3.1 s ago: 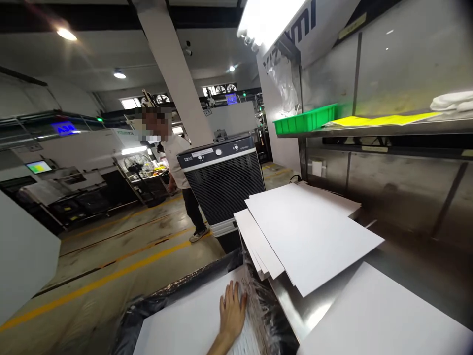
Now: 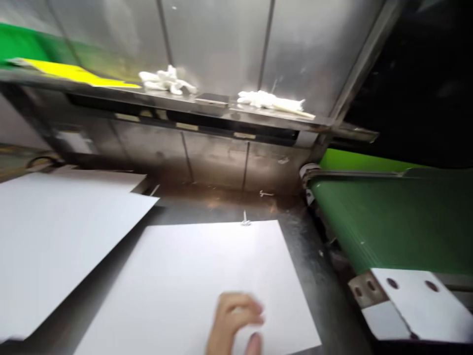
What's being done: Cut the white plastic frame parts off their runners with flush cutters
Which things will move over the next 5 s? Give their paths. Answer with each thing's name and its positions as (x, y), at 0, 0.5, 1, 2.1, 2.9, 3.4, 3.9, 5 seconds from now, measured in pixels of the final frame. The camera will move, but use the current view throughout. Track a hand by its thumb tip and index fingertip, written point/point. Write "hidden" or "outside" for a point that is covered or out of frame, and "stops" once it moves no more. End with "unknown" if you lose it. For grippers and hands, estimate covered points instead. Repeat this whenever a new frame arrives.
flush cutters with cream handles: hidden (279, 285) (249, 226) (246, 248) (242, 249) (243, 248) (264, 236) (244, 263)
white plastic frame part: hidden outside (187, 283) (200, 251) (200, 267) (200, 260) (210, 258) (214, 257)
white plastic frame part: hidden (228, 263) (211, 225) (214, 201) (223, 204) (220, 203) (234, 210) (258, 227)
white S-shaped plastic runner: hidden (236, 296) (204, 249) (209, 221) (213, 237) (212, 228) (224, 230) (236, 243)

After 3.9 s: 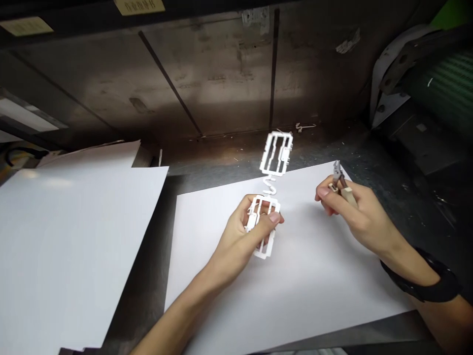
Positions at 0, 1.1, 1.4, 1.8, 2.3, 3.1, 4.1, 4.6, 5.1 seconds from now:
flush cutters with cream handles: (341, 182) (307, 220) (308, 226) (306, 226) (323, 203) (314, 205) (337, 185) (306, 194) (304, 195)
white plastic frame part: (263, 225) (267, 221) (268, 223) (268, 222) (262, 263) (265, 270) stops
white plastic frame part: (276, 154) (325, 171) (327, 177) (323, 181) (278, 180) (281, 188) (289, 231) (266, 218) (269, 217)
white S-shaped plastic runner: (269, 185) (293, 199) (296, 202) (293, 204) (259, 193) (274, 207) (299, 219) (260, 181) (259, 182)
left hand: (277, 206)/(275, 209) (289, 218)/(288, 227) (290, 220)/(288, 232) (290, 219)/(287, 229) (274, 248)/(266, 245) (274, 209)/(273, 206) (312, 257)/(306, 232) (253, 194)/(277, 190) (234, 187)/(278, 188)
right hand: (315, 191)/(322, 207) (299, 228)/(307, 237) (298, 233)/(312, 249) (296, 233)/(313, 250) (308, 215)/(336, 229) (307, 215)/(310, 213) (317, 194)/(305, 197) (294, 207)/(293, 212) (290, 208)/(294, 222)

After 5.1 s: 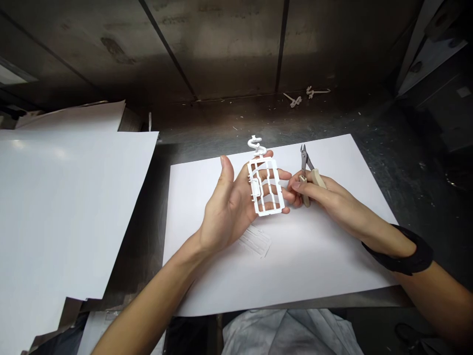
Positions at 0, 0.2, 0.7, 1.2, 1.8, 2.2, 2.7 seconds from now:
flush cutters with cream handles: (307, 168) (307, 168) (308, 183) (303, 195) (305, 202) stops
white plastic frame part: (265, 186) (267, 186) (261, 192) (261, 192) (263, 200) stops
white S-shaped plastic runner: (256, 145) (258, 146) (278, 154) (290, 169) (293, 180) stops
left hand: (226, 149)/(279, 157) (224, 148)/(279, 160) (281, 182)/(276, 188) (283, 192)/(277, 199) (282, 203)/(277, 212) (282, 202)/(274, 212) (281, 200)/(273, 210)
right hand: (290, 181)/(292, 196) (290, 182)/(289, 192) (294, 192)/(300, 200) (298, 204)/(307, 212) (298, 210)/(301, 217) (296, 210)/(302, 218) (292, 211)/(305, 223)

